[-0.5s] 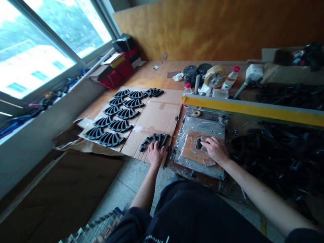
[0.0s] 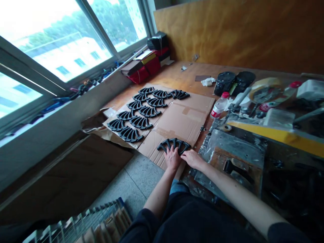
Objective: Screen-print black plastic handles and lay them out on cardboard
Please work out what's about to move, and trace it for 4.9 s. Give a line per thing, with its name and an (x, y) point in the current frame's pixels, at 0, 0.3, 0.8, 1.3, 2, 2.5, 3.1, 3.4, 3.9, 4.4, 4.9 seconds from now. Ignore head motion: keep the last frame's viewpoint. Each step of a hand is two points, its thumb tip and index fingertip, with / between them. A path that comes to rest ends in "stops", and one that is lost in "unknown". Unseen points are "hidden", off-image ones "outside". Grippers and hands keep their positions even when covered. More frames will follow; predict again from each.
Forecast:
aluminium screen-printing frame: (276, 134) (276, 134) (276, 134) (276, 134) (283, 152) (232, 168) (235, 169) (238, 172) (312, 151) (303, 150) (303, 150)
ink squeegee: (279, 119) (279, 119) (279, 119) (279, 119) (279, 119) (254, 154) (243, 187) (259, 153) (283, 124) stops
bunch of black plastic handles: (178, 144) (171, 120) (177, 101) stops
black plastic handle: (168, 144) (161, 116) (170, 99) (171, 102) (171, 102) (171, 102) (171, 102) (171, 102) (171, 102) hidden hidden
black plastic handle: (162, 146) (159, 121) (167, 102) (167, 102) (167, 102) (167, 102) (167, 102) (167, 102) (167, 102) hidden hidden
black plastic handle: (238, 170) (238, 170) (238, 170) (238, 170) (244, 174) hidden hidden hidden (250, 176) (205, 153) (234, 180)
black plastic handle: hidden hidden hidden hidden hidden hidden hidden hidden hidden (286, 187) (232, 173)
left hand: (180, 154)/(178, 148) (175, 135)/(174, 128) (182, 109)/(178, 107) (178, 120)/(176, 116) (238, 123)/(248, 130) (213, 164)/(209, 152) (213, 164)/(209, 154) (217, 164)/(212, 152) (235, 122)/(240, 124) (193, 149)/(190, 154) (205, 133)/(204, 134)
right hand: (182, 156)/(183, 158) (177, 156)/(178, 147) (176, 165)/(176, 151) (173, 159)/(175, 152) (265, 183)/(255, 176) (244, 156)/(245, 149) (241, 184)/(233, 181) (248, 154)/(250, 139) (244, 174)/(249, 175) (279, 195)/(267, 187) (234, 175)/(237, 173)

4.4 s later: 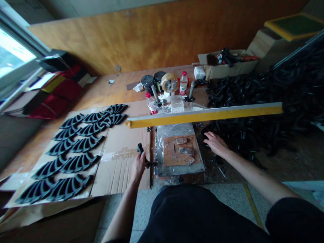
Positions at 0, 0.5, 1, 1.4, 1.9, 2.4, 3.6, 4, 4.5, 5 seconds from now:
aluminium screen-printing frame: (195, 114) (195, 114) (188, 146) (186, 145) (186, 145) (192, 139) (200, 107) (199, 116) (187, 145) (187, 145)
ink squeegee: (177, 105) (177, 105) (177, 105) (178, 138) (179, 157) (175, 106) (175, 106) (175, 106) (176, 131) (180, 149)
black plastic handle: (142, 153) (132, 164) stops
black plastic handle: (208, 136) (180, 150) hidden hidden hidden hidden hidden (127, 167) stops
black plastic handle: hidden hidden hidden hidden hidden hidden (193, 141) (179, 147) hidden hidden
left hand: (146, 152)/(148, 158) (142, 134)/(145, 135) (157, 146)/(161, 143) (164, 153)/(162, 148) (164, 153)/(162, 148) (146, 136)/(158, 135) unknown
right hand: (207, 143)/(202, 143) (181, 150)/(183, 148) (202, 126)/(201, 123) (181, 140)/(180, 140) (185, 152)/(180, 153) (208, 105)/(207, 102) (197, 142)/(195, 139) (186, 145)/(182, 143) (180, 133)/(180, 128) (185, 149)/(181, 151)

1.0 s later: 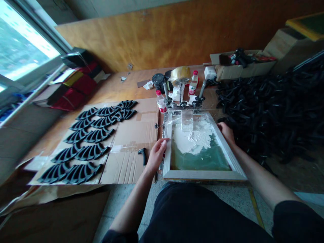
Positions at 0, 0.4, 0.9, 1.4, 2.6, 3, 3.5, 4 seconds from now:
aluminium screen-printing frame: (195, 145) (193, 144) (193, 145) (200, 138) (210, 107) (209, 116) (193, 144) (193, 144)
ink squeegee: (187, 122) (187, 135) (188, 153) (188, 102) (188, 102) (188, 102) (186, 127) (188, 146)
black plastic handle: hidden hidden hidden hidden (200, 140) (186, 145) hidden hidden
left hand: (165, 141)/(169, 140) (170, 150)/(169, 145) (171, 150)/(169, 145) (157, 130)/(167, 130) unknown
right hand: (211, 126)/(210, 123) (188, 139)/(188, 138) (192, 151)/(186, 151) (218, 105)/(217, 102) (205, 142)/(202, 139) (193, 144)/(189, 141) (188, 131)/(188, 126) (192, 148)/(187, 149)

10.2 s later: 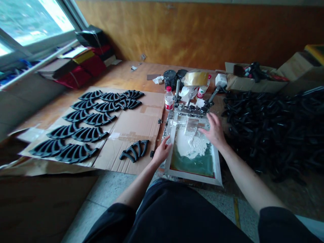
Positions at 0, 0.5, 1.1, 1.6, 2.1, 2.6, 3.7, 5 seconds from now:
aluminium screen-printing frame: (194, 146) (192, 146) (195, 148) (219, 116) (216, 112) stops
ink squeegee: (192, 126) (193, 155) (192, 126) (197, 102) stops
black plastic handle: (146, 146) (146, 146) (146, 146) (146, 146) (146, 146) (146, 146) (142, 143) (134, 116)
black plastic handle: (140, 148) (140, 148) (140, 148) (140, 148) (140, 148) (140, 148) (136, 144) (129, 115)
black plastic handle: (134, 151) (134, 151) (134, 151) (134, 151) (134, 151) (134, 151) (126, 145) (125, 115)
black plastic handle: (127, 155) (127, 155) (127, 155) (127, 155) (127, 155) (127, 155) (117, 147) (120, 115)
black plastic handle: hidden hidden hidden (188, 145) (127, 156) hidden (119, 154) (115, 116)
black plastic handle: hidden hidden hidden (218, 134) (217, 133) (198, 141) (187, 146) (191, 142)
left hand: (171, 144)/(170, 137) (171, 145)/(170, 140) (171, 142)/(170, 136) (172, 120)/(178, 122) (139, 150)/(145, 154) unknown
right hand: (204, 128)/(206, 117) (196, 154)/(189, 155) (192, 127)/(191, 116) (192, 147)/(194, 146) (218, 133)/(214, 127) (204, 144)/(199, 138) (143, 153)/(143, 150) (175, 155)/(174, 143)

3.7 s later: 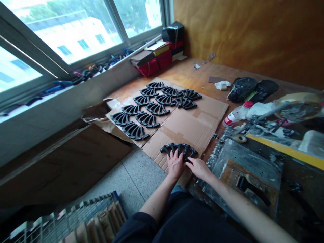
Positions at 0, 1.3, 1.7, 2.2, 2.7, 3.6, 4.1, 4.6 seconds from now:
aluminium screen-printing frame: (289, 150) (289, 150) outside (250, 187) (250, 188) outside outside outside
ink squeegee: (313, 143) (313, 143) (313, 143) (275, 180) (268, 206) (323, 148) stops
black plastic handle: (191, 152) (187, 117) stops
black plastic handle: (185, 150) (183, 115) stops
black plastic handle: (179, 148) (179, 113) stops
black plastic handle: (172, 148) (175, 112) stops
black plastic handle: (166, 151) (171, 112) stops
black plastic handle: (252, 190) (261, 188) (257, 194) hidden hidden (251, 187) (200, 150) (199, 153)
black plastic handle: hidden hidden hidden hidden hidden (323, 213) (310, 202) (265, 197)
left hand: (185, 162)/(183, 152) (195, 131)/(191, 125) (276, 158)/(276, 159) (227, 176)/(222, 163) (227, 176)/(222, 165) (268, 164)/(262, 167) (203, 154)/(197, 156) (243, 143)/(237, 146)
right hand: (187, 162)/(186, 157) (229, 190)/(232, 173) (303, 211)/(289, 200) (260, 178)/(259, 174) (262, 202)/(253, 198) (255, 189)/(258, 193) (301, 200)/(299, 194) (270, 197)/(257, 186)

